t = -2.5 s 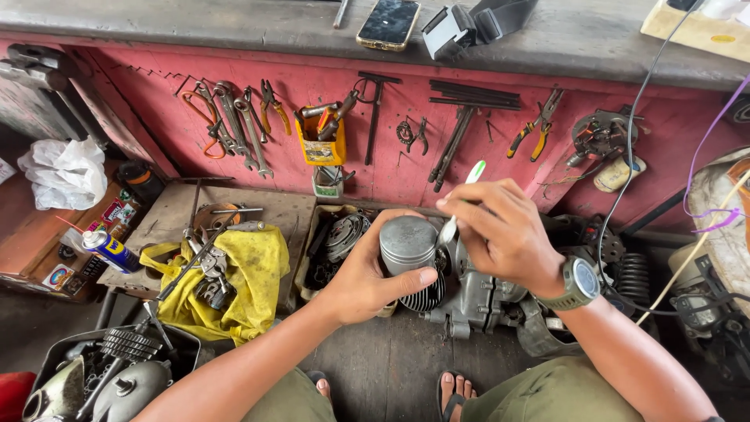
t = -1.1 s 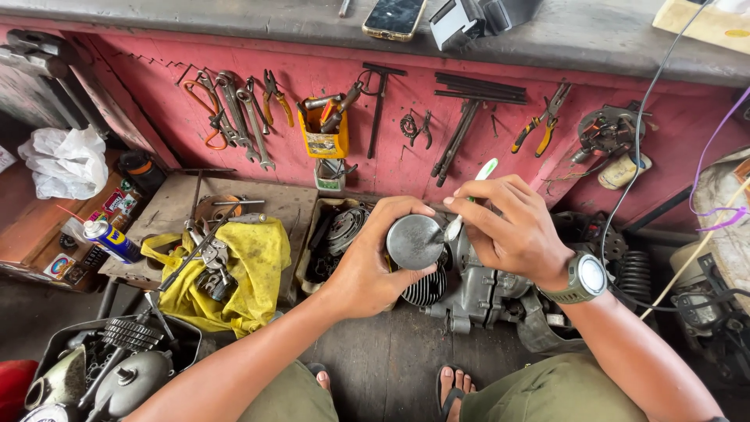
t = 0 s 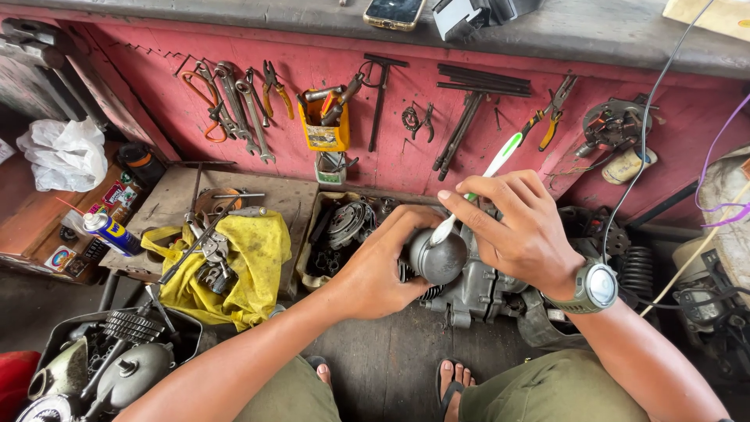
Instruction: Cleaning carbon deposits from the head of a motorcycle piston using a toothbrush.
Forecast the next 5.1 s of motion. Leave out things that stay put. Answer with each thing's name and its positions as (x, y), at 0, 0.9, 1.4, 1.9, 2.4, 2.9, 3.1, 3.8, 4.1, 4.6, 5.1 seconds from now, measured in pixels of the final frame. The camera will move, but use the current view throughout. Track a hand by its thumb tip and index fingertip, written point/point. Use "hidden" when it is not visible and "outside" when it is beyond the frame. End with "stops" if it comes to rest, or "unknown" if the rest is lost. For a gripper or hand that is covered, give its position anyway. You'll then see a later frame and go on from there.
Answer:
gray metal piston: (436, 254) (412, 224) (423, 238) (430, 247) (429, 247) (429, 247) (428, 246) (430, 247) (428, 246) (425, 242) (421, 240)
white and green toothbrush: (477, 189) (490, 185) (498, 171) (497, 178) (478, 197) (481, 191) (480, 196) (497, 178) (477, 197) (499, 178) (487, 195)
left hand: (435, 278)/(442, 225) (431, 252)/(409, 196) (434, 259)/(427, 206) (431, 267)/(436, 215) (427, 268)/(434, 214) (428, 268)/(435, 215) (427, 268)/(433, 216) (429, 264)/(430, 214) (431, 262)/(431, 213) (432, 259)/(422, 209) (431, 257)/(418, 207)
right hand: (474, 199)/(445, 193) (486, 201)/(450, 198) (488, 184)/(464, 181) (486, 189)/(459, 184) (471, 208)/(442, 205) (468, 202)/(446, 201) (471, 205)/(445, 202) (482, 185)/(459, 181) (465, 207)/(442, 202) (487, 187)/(462, 180) (476, 205)/(447, 201)

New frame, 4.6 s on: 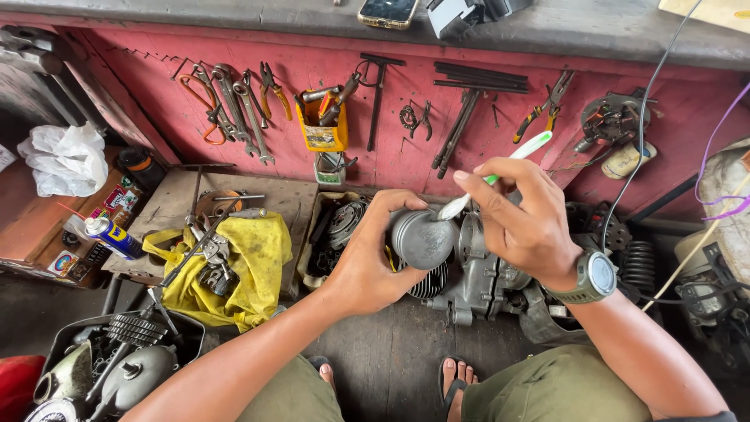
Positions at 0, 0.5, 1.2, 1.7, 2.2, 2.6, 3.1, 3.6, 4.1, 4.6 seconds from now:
gray metal piston: (423, 239) (419, 237) (415, 234) (411, 230) (411, 226) (409, 224) (408, 221) (410, 220) (412, 224) (418, 221)
white and green toothbrush: (496, 175) (484, 191) (492, 179) (476, 195) (490, 179) (504, 164) (491, 176) (477, 188) (482, 176) (482, 176)
left hand: (431, 257)/(419, 206) (429, 254)/(416, 205) (432, 250)/(412, 199) (431, 250)/(411, 196) (429, 252)/(407, 197) (430, 252)/(406, 197) (431, 251)/(405, 191) (431, 248)/(415, 190) (429, 249)/(420, 205) (430, 244)/(427, 199)
right hand: (483, 183)/(459, 177) (473, 202)/(444, 198) (479, 191)/(447, 185) (465, 211)/(429, 210) (472, 194)/(447, 190) (486, 178)/(462, 171) (475, 186)/(454, 178) (464, 196)/(441, 195) (471, 184)/(450, 176) (474, 184)/(454, 172)

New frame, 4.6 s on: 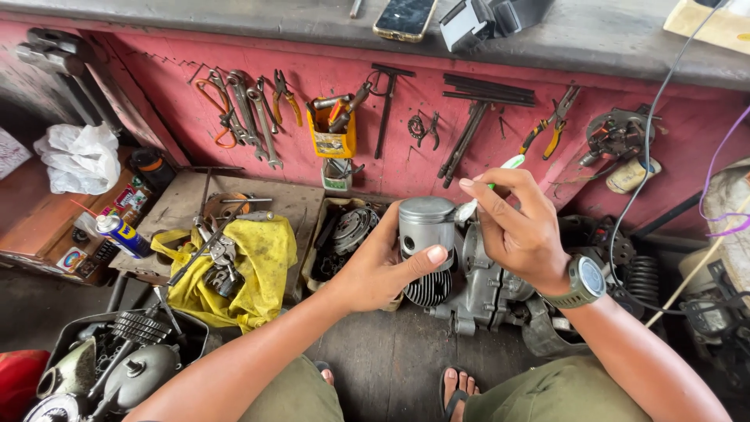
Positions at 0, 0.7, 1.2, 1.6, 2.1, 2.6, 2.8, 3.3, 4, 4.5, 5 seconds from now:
white and green toothbrush: (491, 186) (490, 189) (480, 186) (480, 182) (473, 192) (482, 182) (481, 185) (478, 190) (473, 194) (478, 188) (472, 195)
left hand: (438, 251)/(435, 208) (408, 222)/(428, 184) (424, 234)/(427, 190) (422, 232)/(425, 188) (420, 238)/(422, 191) (422, 243)/(422, 193) (427, 255)/(424, 195) (430, 257)/(421, 198) stops
right hand: (483, 194)/(464, 181) (482, 187)/(467, 172) (471, 188)/(455, 178) (472, 186)/(455, 174) (464, 194)/(447, 184) (473, 190)/(456, 178) (471, 196)/(454, 188) (469, 198)/(451, 188) (464, 200)/(448, 193) (469, 197)/(454, 186) (463, 202)/(445, 192)

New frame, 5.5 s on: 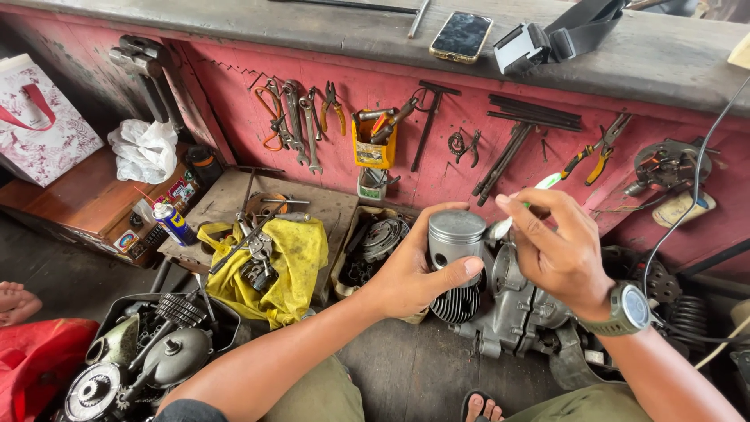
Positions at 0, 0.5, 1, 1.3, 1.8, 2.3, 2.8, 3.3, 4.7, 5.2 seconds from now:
white and green toothbrush: (525, 205) (519, 210) (522, 206) (528, 201) (522, 216) (520, 220) (534, 205) (534, 205) (520, 218) (532, 204)
left hand: (476, 264)/(465, 206) (475, 262)/(466, 215) (474, 260)/(465, 210) (478, 262)/(465, 208) (477, 272)/(468, 218) (474, 262)/(462, 193) (484, 275)/(464, 210) (479, 274)/(467, 220) (478, 284)/(466, 229) (480, 283)/(473, 232)
right hand: (517, 211)/(500, 199) (511, 215)/(493, 205) (513, 212)/(498, 202) (521, 207)/(502, 196) (519, 229)/(492, 217) (509, 225)/(486, 219) (521, 212)/(501, 202) (521, 218)/(497, 208) (511, 235)/(505, 230) (518, 228)/(516, 221)

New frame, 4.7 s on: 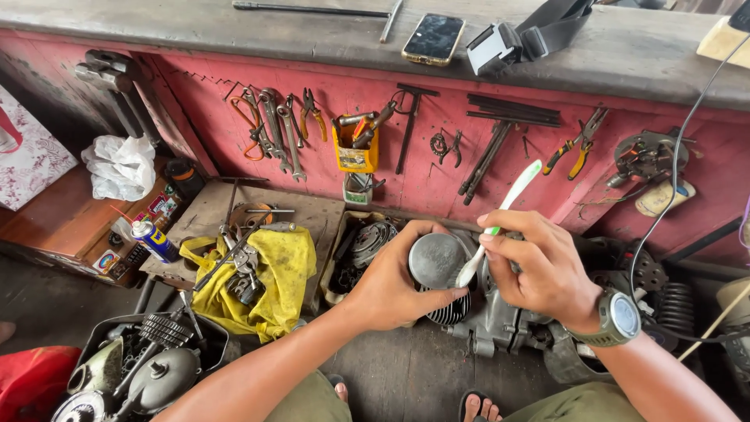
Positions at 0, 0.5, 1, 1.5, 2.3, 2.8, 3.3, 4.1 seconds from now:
gray metal piston: (437, 261) (443, 264) (443, 264) (450, 262) (456, 264) (452, 261) stops
white and green toothbrush: (498, 224) (510, 209) (497, 219) (503, 213) (514, 212) (522, 203) (510, 216) (516, 213)
left hand: (460, 293)/(446, 236) (463, 292)/(453, 240) (463, 291)/(454, 238) (465, 297)/(455, 239) (459, 295)/(458, 231) (455, 290)/(452, 226) (459, 291)/(451, 225) (460, 281)/(453, 213)
right hand: (490, 242)/(483, 237) (497, 233)/(495, 227) (489, 248)/(481, 238) (492, 233)/(484, 227) (500, 226)/(491, 219) (508, 218)/(499, 216) (494, 239)/(487, 236) (501, 229)/(493, 228)

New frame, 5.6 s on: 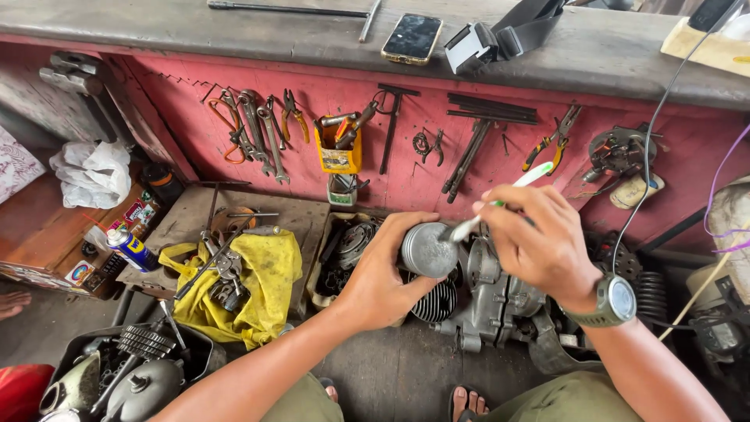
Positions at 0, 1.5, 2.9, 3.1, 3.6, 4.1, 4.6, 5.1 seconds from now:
gray metal piston: (430, 250) (426, 274) (422, 276) (425, 273) stops
white and green toothbrush: (502, 200) (472, 239) (476, 241) (488, 227) (482, 232) (475, 236) (480, 232) (495, 216)
left hand: (445, 270)/(435, 215) (440, 305)/(432, 249) (429, 302)/(430, 249) (434, 297)/(433, 245) stops
right hand: (493, 209)/(480, 212) (471, 253)/(450, 255) (471, 254)/(450, 257) (480, 241)/(461, 237) (472, 246)/(453, 247) (467, 251)/(445, 255) (471, 250)/(455, 254) (485, 234)/(467, 233)

